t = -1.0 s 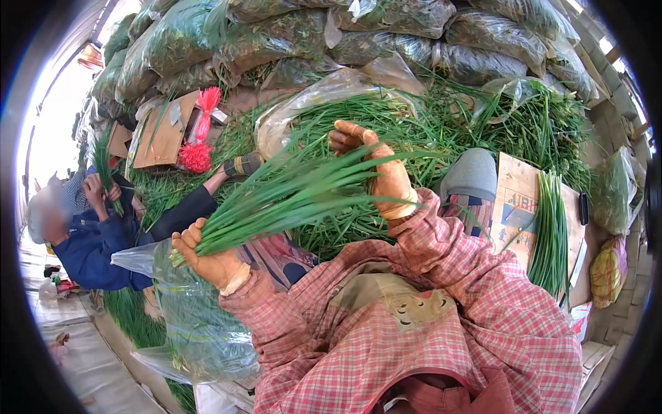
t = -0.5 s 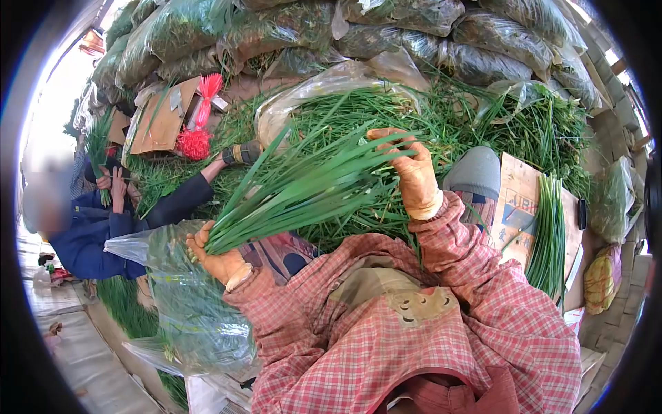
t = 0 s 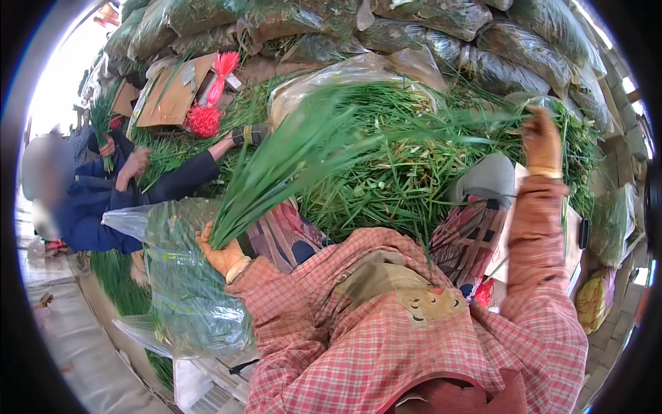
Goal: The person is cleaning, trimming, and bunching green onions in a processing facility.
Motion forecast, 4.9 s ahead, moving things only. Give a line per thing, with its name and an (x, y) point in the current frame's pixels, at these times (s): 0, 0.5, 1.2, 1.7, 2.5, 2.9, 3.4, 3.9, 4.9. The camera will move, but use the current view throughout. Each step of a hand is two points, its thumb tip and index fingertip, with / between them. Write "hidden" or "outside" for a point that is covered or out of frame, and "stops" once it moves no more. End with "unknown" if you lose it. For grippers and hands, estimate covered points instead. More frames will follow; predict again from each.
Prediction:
bunch of trimmed green onions: (277, 166) (294, 156) (309, 158) (292, 171) (277, 190) (274, 211) (283, 211) (309, 205) (232, 162)
left hand: (197, 234)/(198, 231) (183, 215)/(188, 217) (186, 203)/(186, 199) (191, 200)/(196, 197) (173, 237)/(175, 229) (178, 257)/(177, 251) (177, 245)/(174, 239) (292, 130)/(297, 123) (141, 178)/(147, 158)
right hand: (539, 113)/(533, 111) (395, 186)/(394, 177) (372, 167)/(380, 147) (359, 181)/(362, 171) (474, 137)/(475, 115) (366, 199)/(361, 182) (372, 187)/(372, 180) outside (269, 172)/(272, 134)

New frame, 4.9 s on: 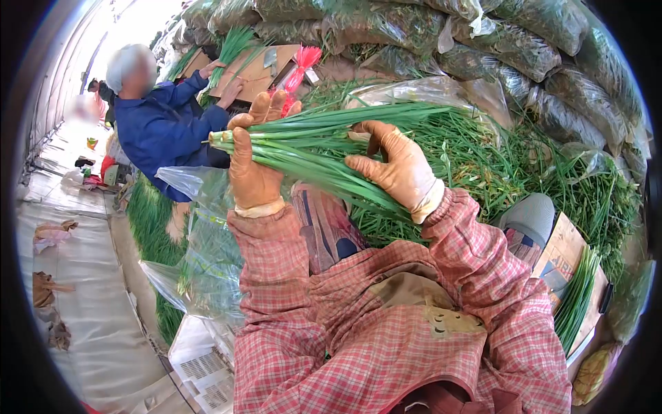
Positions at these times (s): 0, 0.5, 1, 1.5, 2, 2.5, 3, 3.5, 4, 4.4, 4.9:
bunch of trimmed green onions: (316, 147) (332, 127) (320, 107) (565, 200) (595, 307) (582, 262) stops
bunch of untrimmed green onions: hidden hidden hidden hidden hidden hidden (443, 115) (440, 119) (438, 116) (433, 112) (418, 103)
left hand: (238, 136)/(249, 120) (230, 112)/(239, 103) (193, 98)/(201, 75) (594, 95)/(598, 102) (495, 143)/(490, 129) (415, 129)/(415, 127) (459, 180)/(462, 169) (459, 178)/(460, 170) (459, 180)/(460, 169) (443, 125)/(453, 129) (440, 140)/(445, 138)
right hand: (352, 164)/(360, 132) (432, 154)/(432, 148) (503, 162)/(503, 155) (599, 205)/(630, 180) (590, 294)/(608, 285) (561, 174)/(563, 157) (468, 137)/(471, 116) (469, 141)/(471, 131) (469, 129)/(471, 124) (462, 135)/(460, 136) (456, 142)/(461, 131)

